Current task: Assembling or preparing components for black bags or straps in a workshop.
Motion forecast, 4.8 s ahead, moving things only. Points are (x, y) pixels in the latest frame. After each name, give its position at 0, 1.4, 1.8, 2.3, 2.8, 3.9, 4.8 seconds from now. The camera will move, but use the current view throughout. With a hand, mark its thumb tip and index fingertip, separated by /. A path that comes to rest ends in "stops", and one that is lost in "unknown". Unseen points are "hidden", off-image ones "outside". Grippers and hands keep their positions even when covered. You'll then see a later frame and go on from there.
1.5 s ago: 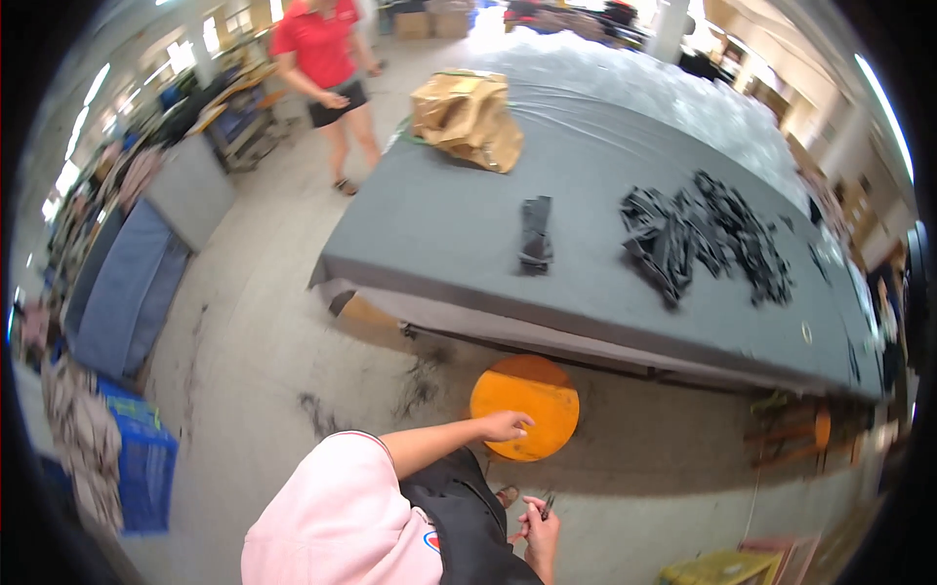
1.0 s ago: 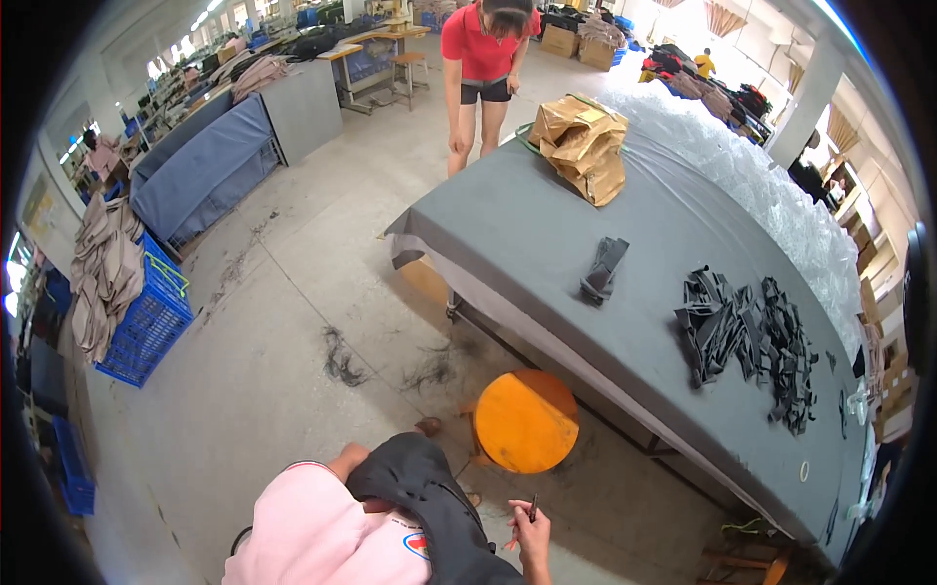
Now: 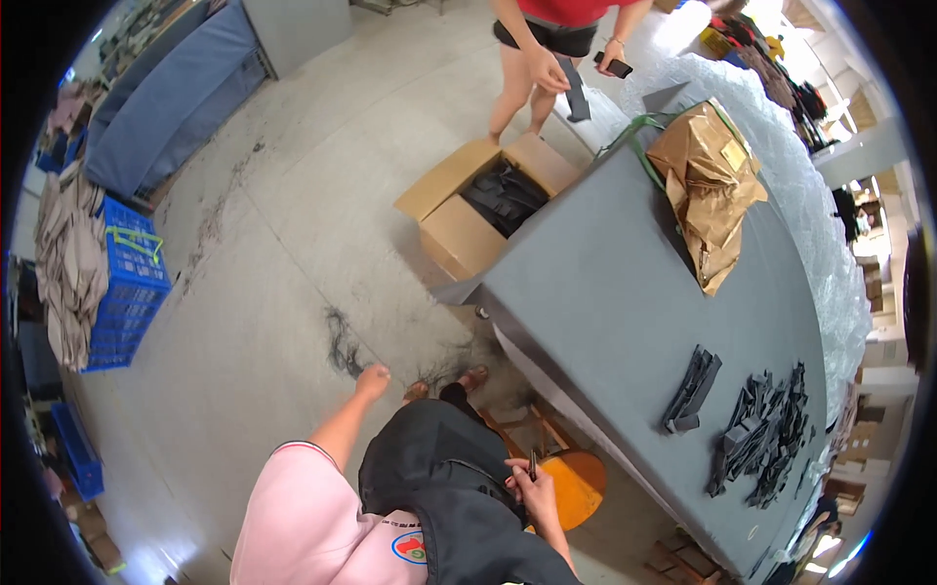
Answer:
black thread snips with orange loop: (533, 467) (582, 341) (582, 341) (580, 343) (590, 364) (609, 389) (610, 391)
left hand: (386, 375)/(386, 375) (433, 273)/(430, 266) (429, 277)/(427, 270) (428, 280)/(427, 273) (428, 268)/(428, 261) (442, 261)/(443, 253) (446, 264)/(447, 257)
right hand: (516, 468)/(507, 464) (571, 338)/(561, 336) (572, 337)/(564, 333) (571, 337)/(562, 333) (585, 352)/(576, 348) (603, 379)/(595, 374) (602, 380)/(595, 376)

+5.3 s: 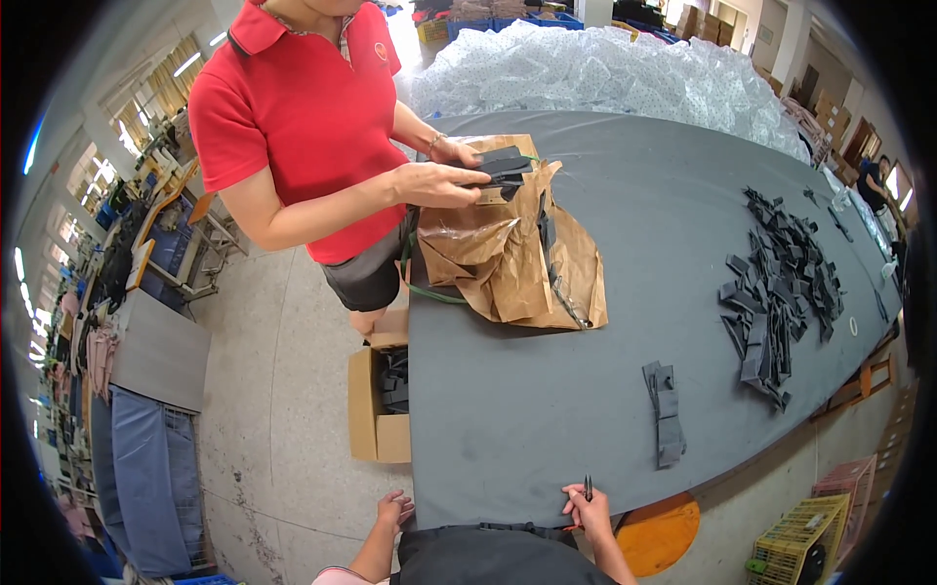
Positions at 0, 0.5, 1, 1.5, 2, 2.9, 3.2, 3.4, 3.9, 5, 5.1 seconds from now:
black thread snips with orange loop: (589, 490) (589, 490) (589, 491) (584, 489) (591, 492) (589, 491) (589, 490) (589, 489) (589, 489) (564, 389) (577, 390)
dark grey looped strap: hidden hidden hidden hidden hidden (503, 440) (503, 440) (503, 440) (503, 440) (493, 406) (491, 404)
left hand: (404, 500)/(402, 491) (406, 501)/(403, 492) (406, 501)/(404, 493) (400, 498)/(399, 489) (383, 458)/(375, 447) (421, 454)/(418, 443) (421, 455)/(419, 443) (421, 455)/(419, 442) (421, 454)/(418, 441) (502, 412)/(495, 419) (500, 412)/(493, 420)

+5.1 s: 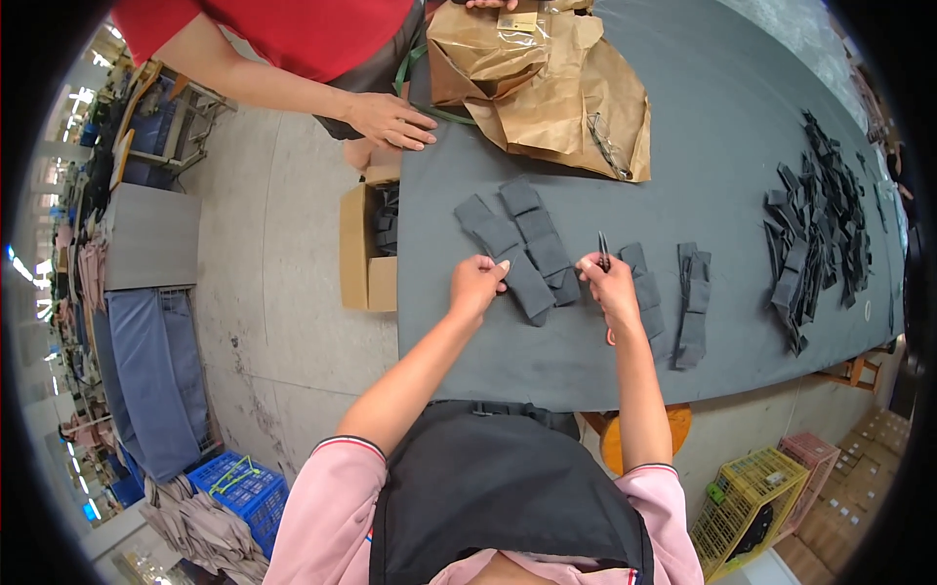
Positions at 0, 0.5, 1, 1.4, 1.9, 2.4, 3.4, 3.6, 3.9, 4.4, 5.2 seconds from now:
black thread snips with orange loop: (603, 253) (596, 265) (569, 302) (565, 310) (563, 318) (610, 325) (624, 362) (622, 364) (610, 373) (579, 374) (678, 307)
dark grey looped strap: (505, 259) (472, 251) (502, 289) (514, 288) (548, 273) (355, 268) (328, 224) (331, 211) hidden hidden hidden
dark grey looped strap: (539, 241) (554, 239) (533, 268) (518, 258) (510, 267) (581, 271) (578, 312) (578, 312) (573, 319) (527, 336) (657, 274)
left hand: (509, 265)/(499, 274) (490, 258)/(481, 253) (517, 274)/(512, 253) (505, 272)/(510, 257) (495, 277)/(506, 263) (422, 261)/(444, 253) (376, 239)/(388, 233) (383, 240)/(378, 229) (357, 216)/(343, 196) (495, 334)/(539, 324) (718, 319)/(685, 255)
right hand: (579, 263)/(579, 268) (568, 278)/(574, 270) (546, 313)/(545, 304) (543, 317)/(549, 308) (538, 320)/(547, 310) (589, 331)/(597, 314) (602, 365)/(613, 355) (599, 368)/(607, 355) (588, 370)/(603, 360) (550, 380)/(555, 369) (677, 293)/(683, 274)

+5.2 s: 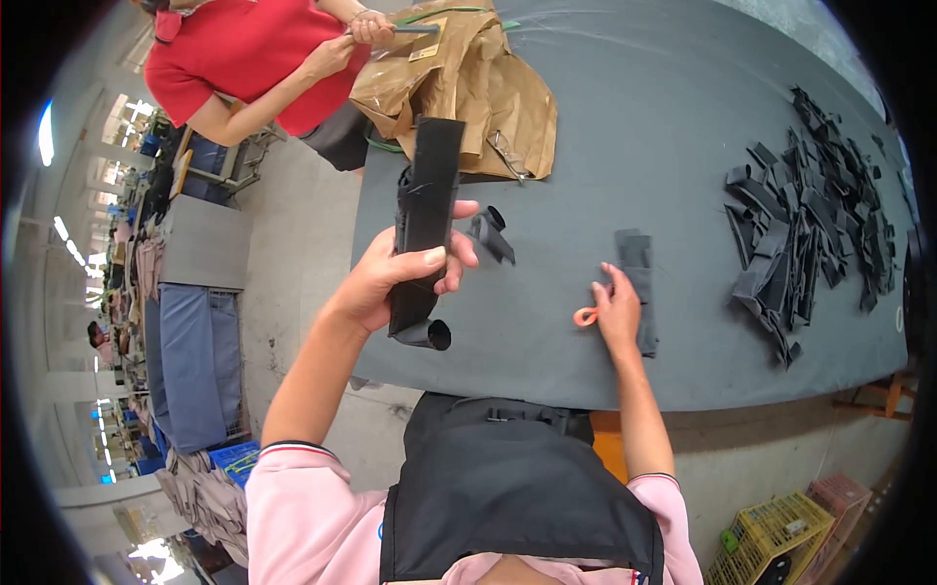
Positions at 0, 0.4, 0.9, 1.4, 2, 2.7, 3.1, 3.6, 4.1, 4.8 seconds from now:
black thread snips with orange loop: (603, 300) (604, 296) (477, 315) (463, 318) (483, 327) (569, 353) (693, 310) (683, 300) (667, 307) (653, 358)
dark grey looped strap: (425, 230) (422, 313) (412, 345) (407, 342) (404, 314) (462, 296) (505, 268) (556, 279) (555, 281) (497, 274)
dark grey looped strap: (490, 234) (490, 234) (416, 288) (422, 280) (431, 286) (436, 285) (499, 264) (567, 281) (568, 282) (501, 279)
dark grey looped strap stack: (637, 290) (637, 290) (637, 290) (637, 290) (637, 290) (637, 290) (669, 295) (652, 297) (640, 294) (544, 280)
left hand: (451, 254)/(468, 213) (440, 312)/(432, 290) (418, 340)/(417, 323) (413, 340)/(415, 322) (408, 342)/(402, 316) (444, 296)/(472, 283) (505, 276)/(523, 281) (568, 283)/(579, 279) (577, 291)/(576, 288) (519, 283)/(488, 236)
right hand: (600, 284)/(608, 265) (588, 286)/(589, 269) (482, 324)/(483, 304) (469, 326)/(466, 312) (489, 335)/(490, 325) (558, 357)/(571, 347) (682, 302)/(696, 302) (656, 303)/(666, 301) (649, 307)/(665, 296) (643, 345)/(641, 341)

